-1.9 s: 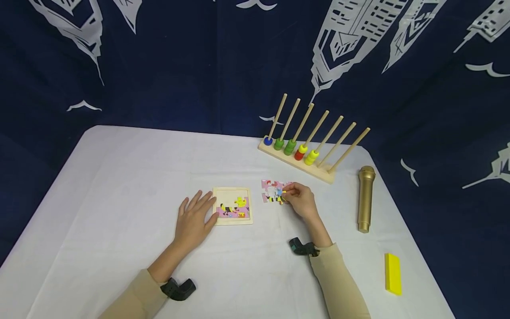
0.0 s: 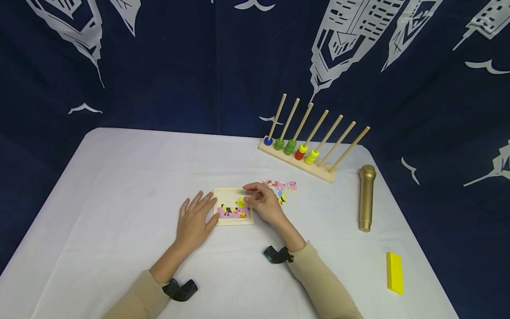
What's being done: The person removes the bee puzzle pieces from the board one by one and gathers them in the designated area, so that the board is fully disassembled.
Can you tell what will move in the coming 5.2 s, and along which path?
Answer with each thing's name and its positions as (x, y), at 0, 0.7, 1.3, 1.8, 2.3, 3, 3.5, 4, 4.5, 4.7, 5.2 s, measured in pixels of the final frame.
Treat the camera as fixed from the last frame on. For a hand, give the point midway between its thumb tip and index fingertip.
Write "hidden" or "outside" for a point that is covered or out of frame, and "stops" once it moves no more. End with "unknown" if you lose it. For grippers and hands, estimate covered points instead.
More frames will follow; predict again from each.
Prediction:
yellow bee head puzzle piece: (242, 203) (243, 203) (243, 203) (243, 203) (243, 202) (243, 202) (246, 197) (284, 189) (294, 196) stops
right hand: (250, 194) (247, 200) (248, 201) (248, 201) (247, 201) (249, 198) (253, 193) (290, 184) (300, 191) stops

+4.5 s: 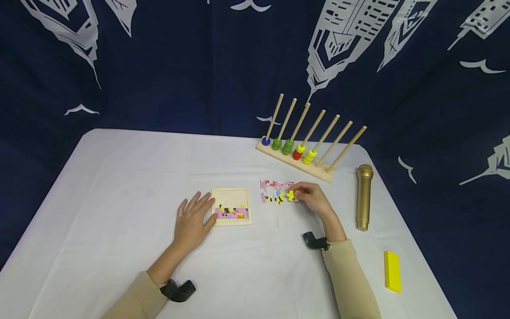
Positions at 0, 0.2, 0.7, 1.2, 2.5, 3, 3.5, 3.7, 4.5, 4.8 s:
pink bee tail corner puzzle piece: (221, 213) (221, 213) (221, 213) (221, 213) (221, 213) (221, 213) (221, 212) (220, 213) (222, 210) (230, 204)
right hand: (298, 191) (296, 193) (300, 192) (294, 182) (227, 208) (225, 211) (225, 211) (224, 211) (227, 205) (237, 199)

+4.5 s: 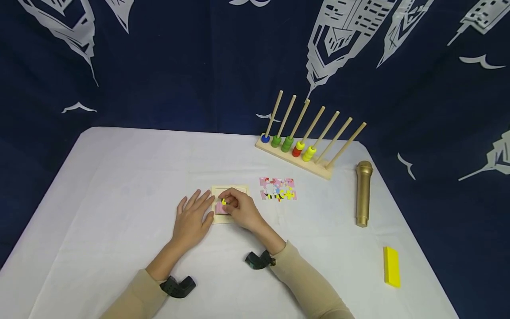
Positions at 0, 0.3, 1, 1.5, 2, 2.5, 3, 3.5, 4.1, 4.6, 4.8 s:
pink bee tail corner puzzle piece: (222, 207) (230, 202) (271, 205) (267, 208) stops
right hand: (227, 203) (237, 197) (278, 201) (275, 206) (275, 206) (277, 204) (278, 194) (243, 198) (237, 206) stops

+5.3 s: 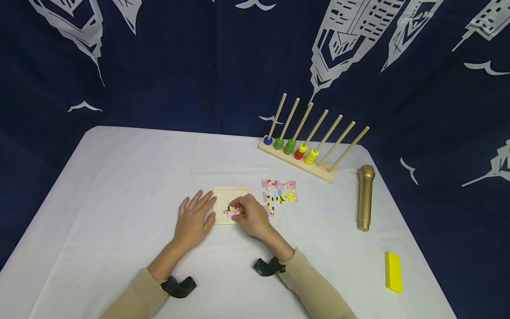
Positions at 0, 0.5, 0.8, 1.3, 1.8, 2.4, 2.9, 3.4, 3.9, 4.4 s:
pink striped bee belly puzzle piece: (233, 212) (232, 211) (241, 207) (276, 204) (285, 207) stops
right hand: (237, 212) (237, 210) (245, 204) (283, 200) (292, 204) (289, 206) (290, 206) (294, 198) (269, 197) (247, 203)

